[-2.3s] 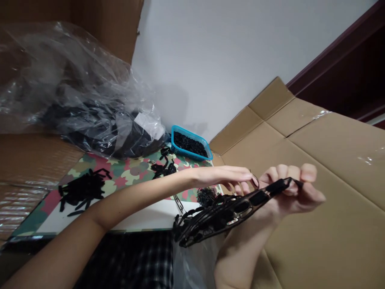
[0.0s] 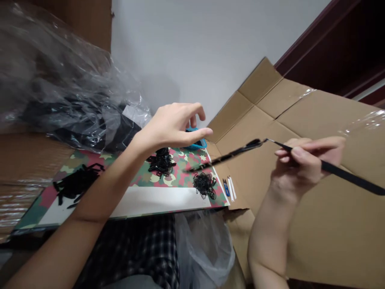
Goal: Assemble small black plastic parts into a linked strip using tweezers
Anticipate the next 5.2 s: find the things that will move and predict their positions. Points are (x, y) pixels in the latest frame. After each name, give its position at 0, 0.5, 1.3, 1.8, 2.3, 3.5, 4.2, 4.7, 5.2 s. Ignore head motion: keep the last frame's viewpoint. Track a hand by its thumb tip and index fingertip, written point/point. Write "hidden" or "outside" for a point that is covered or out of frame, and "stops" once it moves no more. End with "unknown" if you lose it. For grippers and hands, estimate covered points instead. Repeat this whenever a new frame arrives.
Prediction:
black tweezers: (325, 166) (283, 132) (232, 161) (228, 187) (222, 202) (125, 249) (133, 248) (153, 231) (151, 241)
black linked plastic strip: (226, 157) (190, 180) (171, 209) (165, 205) (157, 211) stops
left hand: (208, 130)/(202, 122) (183, 198)/(193, 181) (143, 266)/(156, 261) (127, 221)/(115, 239) (109, 218)/(99, 227) (103, 230)/(108, 220) (108, 240)/(114, 221) (111, 234)/(117, 220) (114, 241)/(115, 219)
right hand: (290, 150)/(302, 151) (244, 130)/(254, 129) (212, 163)/(215, 165) (210, 188)/(214, 188) (207, 199)/(210, 200) (115, 234)/(109, 243) (124, 229)/(116, 238) (141, 217)/(139, 221) (139, 223)/(138, 228)

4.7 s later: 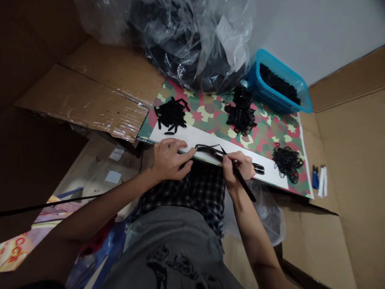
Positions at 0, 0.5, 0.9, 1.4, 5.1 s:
black tweezers: (239, 175) (236, 184) (238, 183) (264, 181) (217, 209)
left hand: (190, 160)/(195, 150) (197, 166)/(196, 149) (200, 166)/(202, 149) (197, 163)/(202, 149) unknown
right hand: (224, 157)/(224, 160) (222, 162)/(222, 166) (223, 161)/(221, 167) (247, 159)/(248, 159) (215, 197)/(209, 196)

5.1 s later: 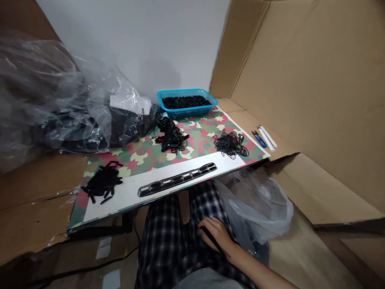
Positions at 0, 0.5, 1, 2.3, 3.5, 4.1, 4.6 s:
black tweezers: (213, 239) (221, 239) (219, 266) (167, 209) (170, 207) (180, 199) (241, 164)
right hand: (205, 226)/(198, 230) (209, 223)/(204, 228) (186, 276)/(187, 267) (159, 203)/(158, 210) (162, 201)/(160, 208) (174, 188)/(169, 198) (226, 154)/(230, 155)

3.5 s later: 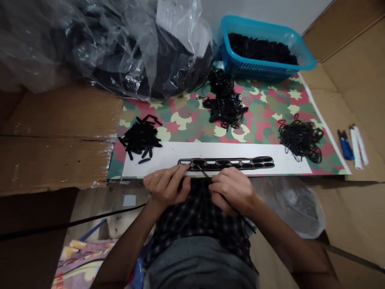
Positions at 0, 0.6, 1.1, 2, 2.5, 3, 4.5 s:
black tweezers: (224, 197) (238, 193) (339, 178) (236, 201) (233, 198) (239, 197) (235, 198)
left hand: (187, 174)/(187, 166) (185, 174)/(186, 166) (185, 174)/(187, 165) (205, 180)/(204, 169) (204, 179)/(201, 167) stops
right hand: (212, 186)/(209, 193) (228, 174)/(223, 186) (315, 154)/(320, 157) (223, 187)/(218, 191) (221, 185)/(216, 190) (226, 183)/(220, 190) (223, 185)/(217, 191)

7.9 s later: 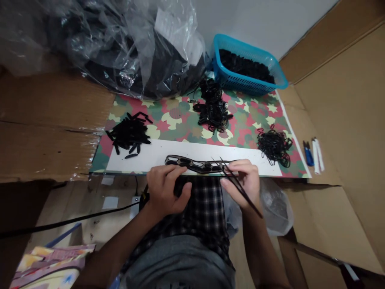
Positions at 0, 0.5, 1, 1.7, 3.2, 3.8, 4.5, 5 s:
black tweezers: (239, 188) hidden hidden (243, 168) (218, 156) (217, 155) (222, 182) (217, 170)
black linked plastic strip: (209, 167) (209, 165) (206, 166) (202, 167) (198, 169) stops
left hand: (187, 181)/(185, 169) (323, 248)/(297, 203) (344, 230)/(306, 186) (169, 174)/(172, 170) (178, 173)/(180, 169) stops
right hand: (223, 177)/(228, 171) (219, 173)/(222, 179) unknown

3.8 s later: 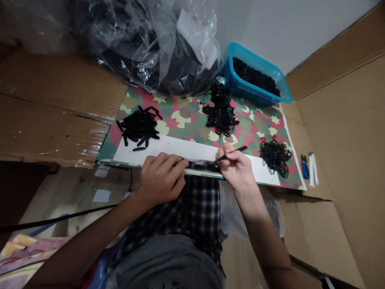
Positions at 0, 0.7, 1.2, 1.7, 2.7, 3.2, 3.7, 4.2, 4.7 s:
black tweezers: (225, 157) (231, 183) (226, 172) (230, 165) (227, 162) (227, 163) (228, 163) (228, 163) (233, 159)
left hand: (182, 170)/(187, 165) (182, 170)/(186, 166) (182, 170)/(186, 165) (182, 170)/(186, 165) (196, 168)/(186, 168) (194, 167)/(185, 168) (196, 166)/(186, 168) (196, 167)/(185, 168) (190, 164)/(185, 167)
right hand: (227, 156)/(232, 155) (211, 178)/(216, 177) (211, 171)/(216, 170) (223, 167)/(228, 165) (223, 164)/(227, 164) (223, 165)/(226, 164) (224, 164)/(227, 164) (223, 164)/(227, 164) (227, 160)/(232, 161)

